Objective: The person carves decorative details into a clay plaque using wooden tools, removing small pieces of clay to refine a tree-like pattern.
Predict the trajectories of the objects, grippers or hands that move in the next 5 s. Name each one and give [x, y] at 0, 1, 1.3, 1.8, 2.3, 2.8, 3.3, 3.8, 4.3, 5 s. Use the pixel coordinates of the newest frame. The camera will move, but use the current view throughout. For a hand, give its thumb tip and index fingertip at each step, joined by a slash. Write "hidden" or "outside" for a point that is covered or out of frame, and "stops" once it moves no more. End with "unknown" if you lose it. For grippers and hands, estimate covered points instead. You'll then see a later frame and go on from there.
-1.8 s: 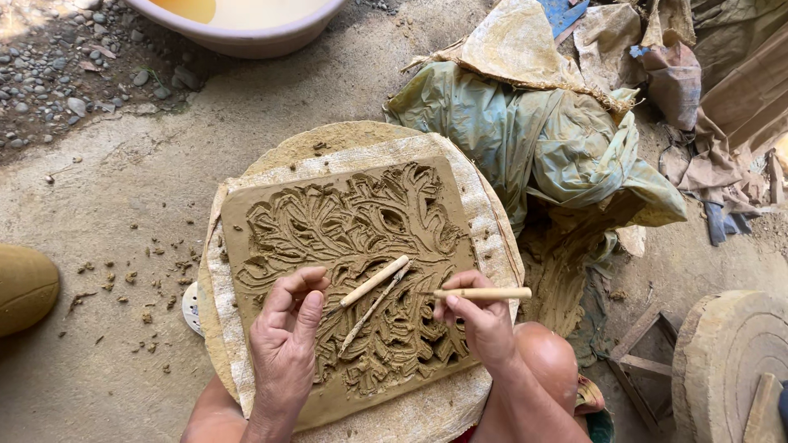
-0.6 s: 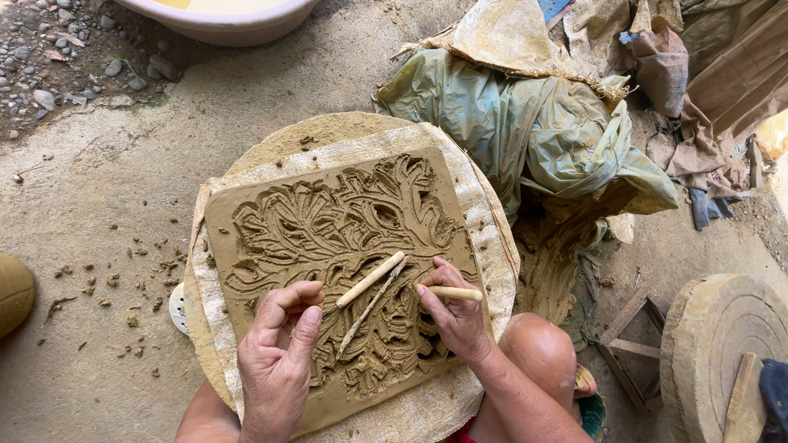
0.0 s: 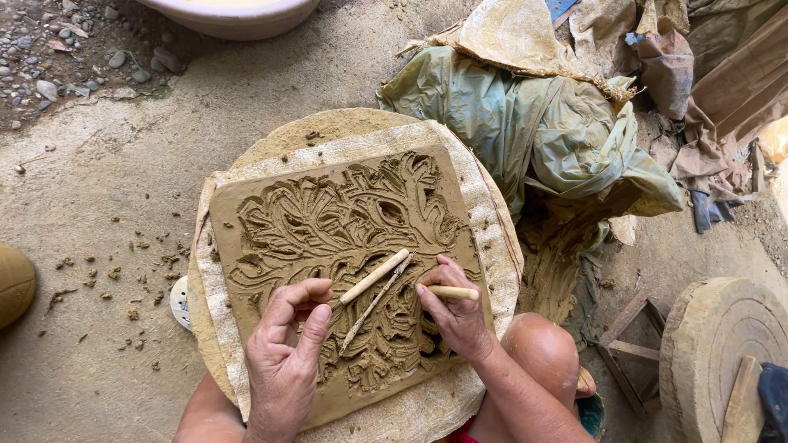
wooden-handled carving tool: [448, 290] [440, 293] [440, 292] [460, 323] [485, 277] [454, 291] [461, 293] [481, 286] [448, 291] [443, 298]
left hand: [327, 310]/[327, 285] [339, 308]/[339, 287] [344, 309]/[343, 289] [403, 305]/[401, 290] [338, 279]/[333, 275] [295, 275]/[279, 252] [332, 276]/[324, 270] [375, 291]/[360, 292] [340, 285]/[332, 280] [340, 286]/[331, 278]
right hand: [419, 286]/[419, 290] [411, 290]/[414, 297] [413, 291]/[415, 299] [423, 334]/[424, 314] [448, 283]/[447, 277] [423, 288]/[424, 294] [424, 290]/[425, 287] [442, 287]/[444, 284] [416, 281]/[423, 289] [414, 289]/[423, 302]

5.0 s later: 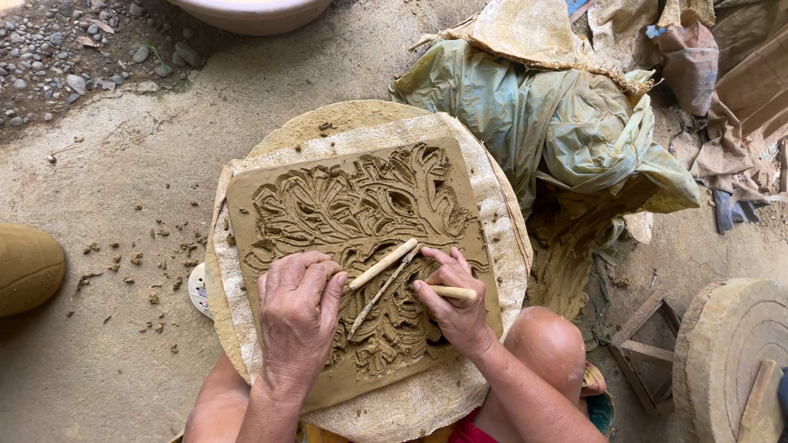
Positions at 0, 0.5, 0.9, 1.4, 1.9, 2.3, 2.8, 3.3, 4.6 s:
wooden-handled carving tool: [447, 292] [447, 291] [448, 289] [476, 300] [466, 282] [460, 282] [451, 290] [444, 293] [465, 289]
left hand: [345, 277]/[336, 268] [350, 278]/[341, 270] [353, 278]/[344, 270] [405, 297]/[396, 285] [334, 279]/[315, 244] [344, 281]/[326, 249] [345, 281]/[327, 249] [346, 281]/[328, 250] [370, 276]/[359, 259]
right hand: [418, 282]/[427, 295] [414, 280]/[422, 289] [419, 275]/[425, 291] [459, 316]/[452, 293] [440, 275]/[441, 281] [435, 272]/[438, 283] [423, 281]/[425, 285] [418, 285]/[421, 288] [433, 283]/[436, 288]

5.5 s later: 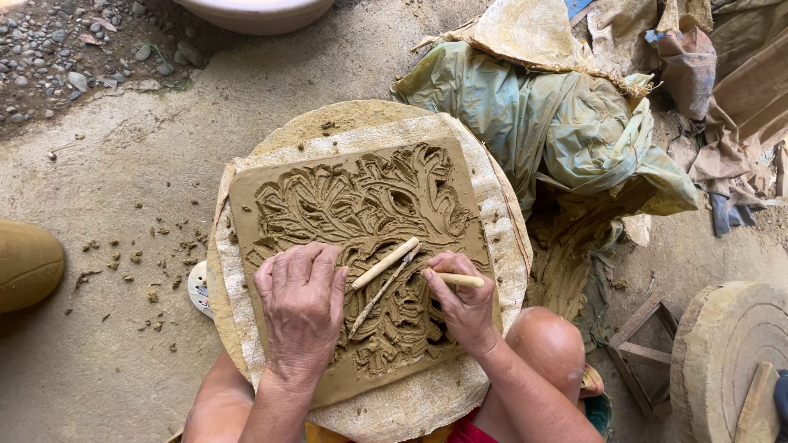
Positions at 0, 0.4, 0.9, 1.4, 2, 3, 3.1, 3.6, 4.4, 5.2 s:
wooden-handled carving tool: [456, 278] [444, 283] [458, 280] [476, 276] [457, 272] [461, 286] [460, 286] [447, 287] [439, 282] [468, 290]
left hand: [346, 269]/[335, 245] [348, 272]/[337, 248] [361, 272]/[350, 255] [377, 273]/[355, 269] [356, 269]/[344, 255] [333, 268]/[321, 256] unknown
right hand: [426, 271]/[429, 276] [416, 276]/[421, 278] [425, 277]/[428, 279] [442, 270]/[440, 273] [431, 270]/[429, 276] [438, 283]/[436, 281] [438, 285]/[435, 281] [427, 282]/[429, 281] [416, 282]/[420, 283] [466, 293]/[459, 284]

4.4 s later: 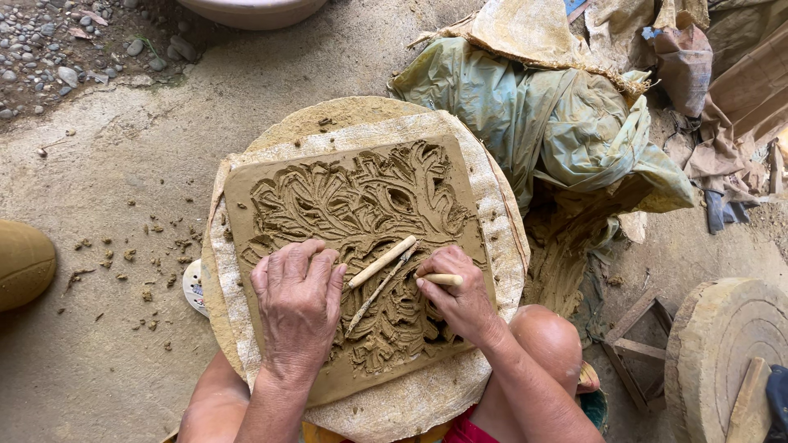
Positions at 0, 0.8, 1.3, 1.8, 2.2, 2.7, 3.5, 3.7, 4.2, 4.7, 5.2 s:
wooden-handled carving tool: [441, 279] [471, 287] [457, 282] [449, 291] [439, 291] [462, 298] [448, 280] [442, 275] [443, 271] [486, 272] [513, 265]
left hand: [344, 268]/[331, 252] [401, 295]/[394, 287] [313, 263]/[303, 242] [330, 266]/[318, 246] [332, 269]/[320, 247] [399, 289]/[397, 273] [331, 264]/[317, 237] [333, 267]/[319, 240] [347, 271]/[333, 243] [385, 272]/[365, 273] [261, 248]/[188, 227]
right hand: [418, 279]/[422, 280] [469, 289]/[462, 281] [435, 272]/[434, 278] [427, 278]/[425, 280] [419, 282]/[417, 290] [442, 313]/[435, 289] [420, 274]/[425, 276] [419, 274]/[427, 278] [422, 271]/[425, 278] [480, 272]/[471, 264] [494, 265]/[493, 253]

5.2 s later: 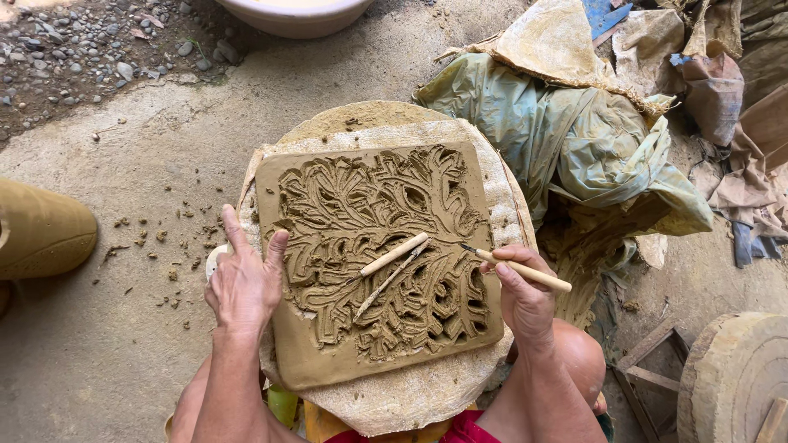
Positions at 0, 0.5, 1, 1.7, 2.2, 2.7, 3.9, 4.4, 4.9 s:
wooden-handled carving tool: [520, 268] [534, 270] [430, 247] [441, 244] [486, 262] [484, 284] [444, 274] [445, 276] [427, 277]
carved clay plaque: [377, 261] [386, 259] [383, 258] [389, 258] [396, 260] [400, 265] [405, 260] [400, 256] [385, 255]
left hand: [280, 234]/[216, 211] [257, 227]/[254, 234] [258, 231]/[252, 231] [282, 243]/[232, 214] [279, 224]/[234, 194] [228, 248]/[254, 256] [288, 232]/[239, 207] [286, 232]/[237, 207] [293, 229]/[228, 189]
right hand: [501, 267]/[500, 255] [514, 267]/[513, 253] [415, 247]/[409, 236] [426, 245]/[424, 232] [465, 266]/[447, 244] [446, 279]/[441, 275] [417, 278]/[412, 270] [418, 281]/[416, 274] [404, 278]/[404, 278]

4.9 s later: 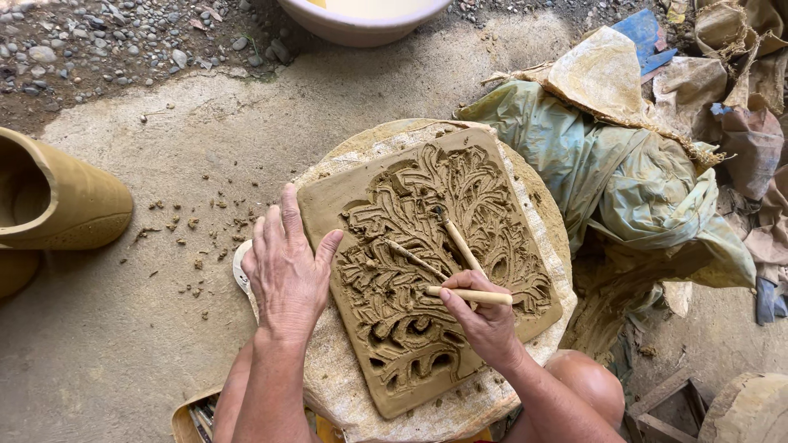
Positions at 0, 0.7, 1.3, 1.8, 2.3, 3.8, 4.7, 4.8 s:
wooden-handled carving tool: [467, 294] [459, 300] [454, 299] [447, 301] [449, 297] [497, 274] [478, 285] [477, 289]
left hand: [343, 231]/[285, 184] [335, 247]/[286, 208] [335, 248]/[288, 211] [336, 248]/[291, 210] [333, 241]/[286, 200] [401, 295]/[402, 292] [330, 246]/[320, 254] [326, 231]/[326, 226]
right hand: [443, 292]/[443, 292] [432, 292]/[434, 295] [427, 291]/[430, 294] [422, 293]/[427, 294] [427, 290]/[430, 298] [472, 278]/[474, 263] [451, 289]/[449, 288] [452, 291]/[450, 287]

